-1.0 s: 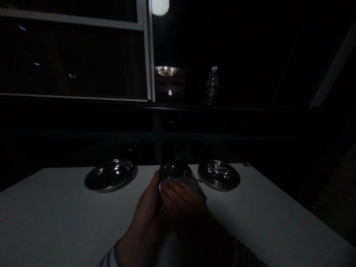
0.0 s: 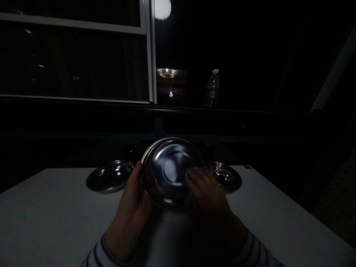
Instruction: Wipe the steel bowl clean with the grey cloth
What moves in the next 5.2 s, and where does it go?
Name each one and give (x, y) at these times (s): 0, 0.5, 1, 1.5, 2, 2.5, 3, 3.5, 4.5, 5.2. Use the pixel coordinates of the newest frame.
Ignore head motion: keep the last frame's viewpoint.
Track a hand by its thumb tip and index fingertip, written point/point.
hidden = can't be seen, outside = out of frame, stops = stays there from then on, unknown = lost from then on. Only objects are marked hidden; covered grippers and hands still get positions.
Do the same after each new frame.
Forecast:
steel bowl: (173, 172) (175, 175) (176, 172) (176, 176) (177, 174) (179, 177) (182, 186) (180, 185) (177, 183) (176, 184)
grey cloth: (196, 185) (195, 185) (192, 182) (191, 183) (190, 189) (188, 190) (194, 185) (192, 185) (187, 187) (188, 183)
left hand: (147, 162)/(153, 158) (152, 166)/(158, 162) (150, 163)/(155, 160) (151, 166)/(155, 165) (150, 166)/(154, 164) (151, 166)/(156, 166) (160, 169)/(169, 170) (161, 168)/(167, 170) (157, 168)/(162, 169) (156, 166)/(161, 167)
right hand: (193, 198)/(185, 183) (179, 204)/(170, 185) (187, 203)/(180, 186) (184, 205)/(176, 193) (184, 212)/(177, 201) (185, 208)/(176, 195) (189, 195)/(182, 184) (186, 197)/(180, 186) (180, 203)/(174, 184) (187, 193)/(182, 177)

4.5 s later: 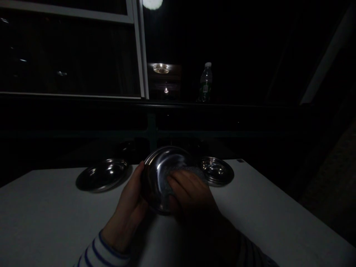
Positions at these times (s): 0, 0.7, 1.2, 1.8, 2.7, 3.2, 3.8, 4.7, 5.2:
steel bowl: (169, 179) (168, 180) (170, 184) (172, 181) (171, 188) (170, 179) (160, 173) (170, 188) (168, 186)
grey cloth: (178, 182) (179, 179) (181, 183) (167, 190) (180, 171) (167, 187) (172, 184) (176, 180) (177, 173)
left hand: (148, 165)/(153, 166) (147, 164)/(152, 164) (152, 167)/(158, 167) (153, 167)/(160, 169) (156, 167)/(163, 170) (150, 168)/(154, 168) (139, 166)/(145, 163) (155, 169)/(162, 169) (152, 167)/(159, 169)
right hand: (170, 199)/(165, 181) (178, 188)/(173, 173) (173, 192)/(168, 174) (156, 214)/(146, 194) (182, 179)/(176, 162) (158, 213)/(148, 193) (161, 207)/(152, 190) (175, 190)/(169, 170) (180, 183)/(177, 163)

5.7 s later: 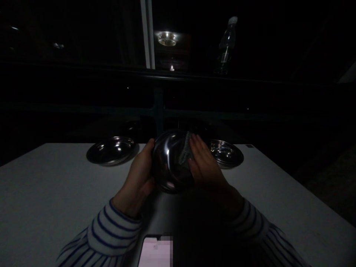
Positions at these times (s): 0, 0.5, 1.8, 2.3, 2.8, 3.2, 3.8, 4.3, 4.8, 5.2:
steel bowl: (174, 161) (172, 157) (177, 160) (178, 161) (179, 163) (176, 157) (172, 156) (184, 166) (172, 155) (183, 166)
grey cloth: (186, 150) (172, 168) (168, 169) (179, 153) (185, 147) (204, 146) (176, 168) (188, 149) (169, 170) (200, 146)
right hand: (188, 162)/(185, 141) (169, 183)/(165, 161) (167, 183)/(163, 161) (182, 161)/(180, 143) (188, 157)/(183, 140) (208, 144)/(199, 133) (170, 182)/(164, 164) (193, 156)/(185, 139) (167, 184)/(161, 162) (203, 148)/(196, 134)

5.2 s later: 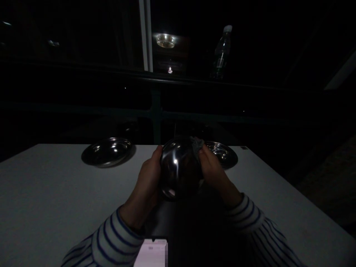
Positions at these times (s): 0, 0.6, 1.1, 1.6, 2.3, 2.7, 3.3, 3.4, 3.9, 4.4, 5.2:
steel bowl: (180, 168) (167, 157) (171, 164) (171, 165) (174, 169) (172, 172) stops
grey cloth: (196, 148) (169, 172) (198, 147) (208, 149) (211, 148) (208, 153) (195, 169) (194, 168) (193, 175) (194, 179) (215, 173)
left hand: (165, 147)/(173, 155) (146, 143)/(153, 142) (152, 140)/(157, 148) (171, 150)/(168, 168) (189, 178)/(183, 189) (184, 194)/(176, 194) (184, 162)/(184, 162) (182, 159)/(181, 162) (188, 162)/(187, 165) (188, 160)/(191, 170) (176, 177)/(176, 175)
right hand: (199, 149)/(193, 136) (168, 184)/(160, 168) (205, 145)/(196, 141) (215, 139)/(207, 136) (217, 137)/(208, 134) (212, 139)/(203, 139) (197, 154)/(187, 156) (201, 152)/(192, 153) (203, 156)/(198, 154) (190, 168)/(185, 164) (235, 150)/(223, 146)

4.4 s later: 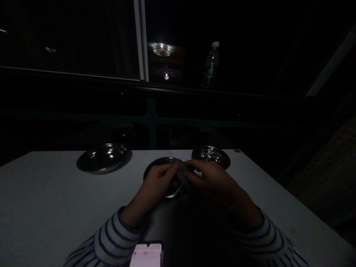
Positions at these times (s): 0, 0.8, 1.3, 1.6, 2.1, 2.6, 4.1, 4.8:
grey cloth: (188, 182) (207, 176) (211, 180) (206, 174) (202, 161) (174, 181) (184, 180) (188, 171)
left hand: (182, 164)/(185, 174) (171, 182)/(172, 179) (190, 180)/(192, 173) (191, 186)/(189, 166) (191, 175)/(191, 170) (179, 162)/(179, 168) (160, 160)/(158, 147) (157, 163)/(158, 166)
right hand: (184, 172)/(180, 169) (224, 154)/(214, 150) (220, 156)/(212, 150) (216, 147)/(213, 140) (216, 141)/(217, 134) (185, 172)/(185, 165) (216, 154)/(208, 148) (225, 144)/(220, 147)

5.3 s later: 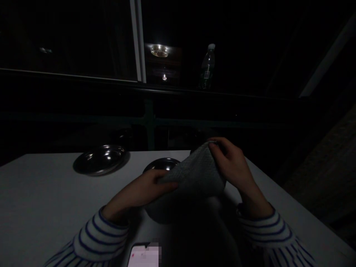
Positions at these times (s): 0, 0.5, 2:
grey cloth: (192, 178) (168, 182) (189, 155)
left hand: (178, 184)/(180, 188) (166, 159)/(172, 165) (142, 164)/(139, 172)
right hand: (211, 144)/(205, 141) (190, 171)/(180, 168) (192, 157)/(193, 157)

